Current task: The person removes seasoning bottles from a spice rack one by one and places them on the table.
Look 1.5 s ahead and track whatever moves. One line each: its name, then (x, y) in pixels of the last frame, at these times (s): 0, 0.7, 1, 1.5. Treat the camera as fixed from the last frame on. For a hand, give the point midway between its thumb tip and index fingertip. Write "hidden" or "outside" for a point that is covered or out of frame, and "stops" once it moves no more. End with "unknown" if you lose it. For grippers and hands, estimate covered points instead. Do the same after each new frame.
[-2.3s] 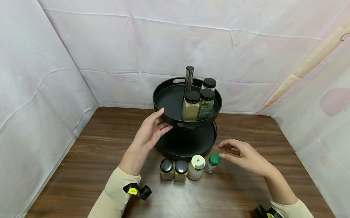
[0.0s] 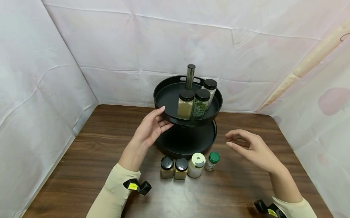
right hand: (228, 142) (234, 131) (230, 121) (218, 106)

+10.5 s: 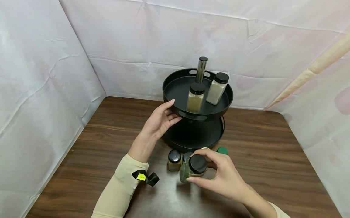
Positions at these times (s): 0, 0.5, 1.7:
black-lidded jar of green herbs: (192, 168) (185, 175) (179, 186)
right hand: (189, 170) (180, 177) (175, 188)

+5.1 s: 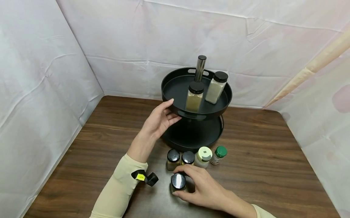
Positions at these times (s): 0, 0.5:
right hand: (172, 185) (178, 179)

